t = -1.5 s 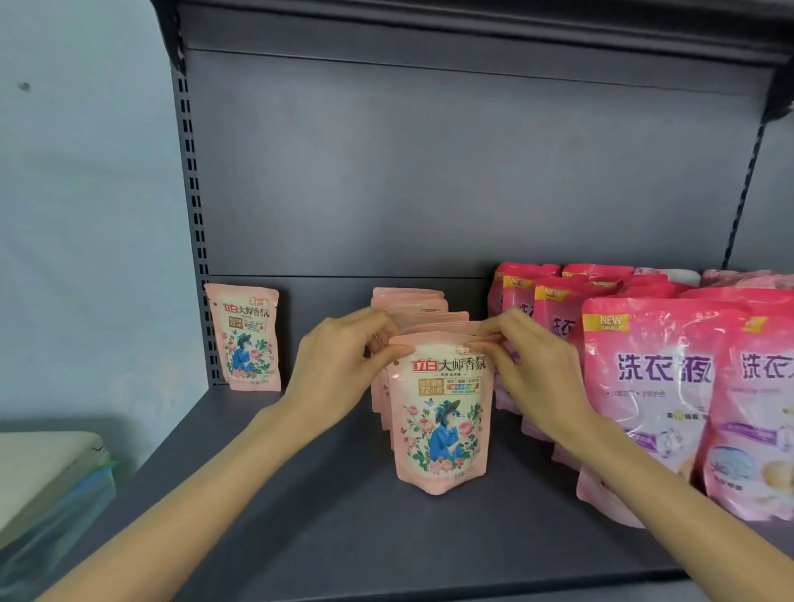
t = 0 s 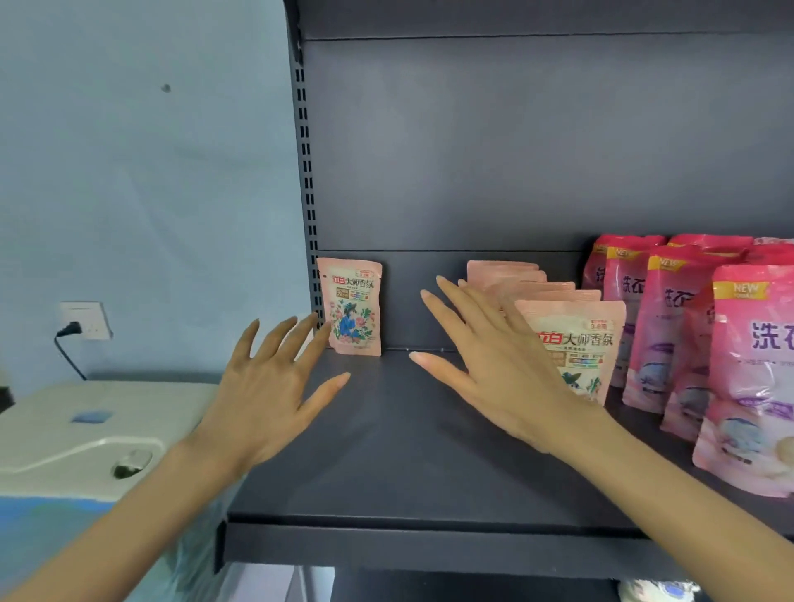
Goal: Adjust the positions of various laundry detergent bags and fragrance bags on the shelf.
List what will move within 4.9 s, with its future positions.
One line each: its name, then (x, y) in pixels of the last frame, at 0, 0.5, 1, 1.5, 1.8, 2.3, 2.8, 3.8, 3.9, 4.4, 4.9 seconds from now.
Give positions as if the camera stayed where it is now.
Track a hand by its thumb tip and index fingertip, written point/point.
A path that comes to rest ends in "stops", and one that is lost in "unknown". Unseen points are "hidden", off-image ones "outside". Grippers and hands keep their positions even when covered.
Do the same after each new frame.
light pink floral fragrance pouch: (351, 307) (351, 307) (347, 303) (340, 313) (344, 333) (414, 350) (527, 396) (563, 398) (562, 396) (580, 393) (550, 378)
left hand: (337, 370)/(313, 337) (328, 302)/(311, 283) (324, 288)/(320, 266) (319, 275)/(314, 277) (323, 285)/(318, 282) (385, 285)/(373, 288) (491, 328)/(493, 334) (539, 441)/(532, 433) (539, 437)/(532, 429) (579, 440)/(534, 352) (541, 436)/(532, 356)
right hand: (415, 349)/(425, 289) (366, 312)/(376, 262) (354, 289)/(358, 255) (360, 284)/(368, 282) (369, 290)/(375, 287) (441, 288)/(447, 286) (554, 323)/(562, 325) (598, 450)/(593, 432) (596, 445)/(591, 427) (598, 447)/(635, 350) (536, 440)/(547, 351)

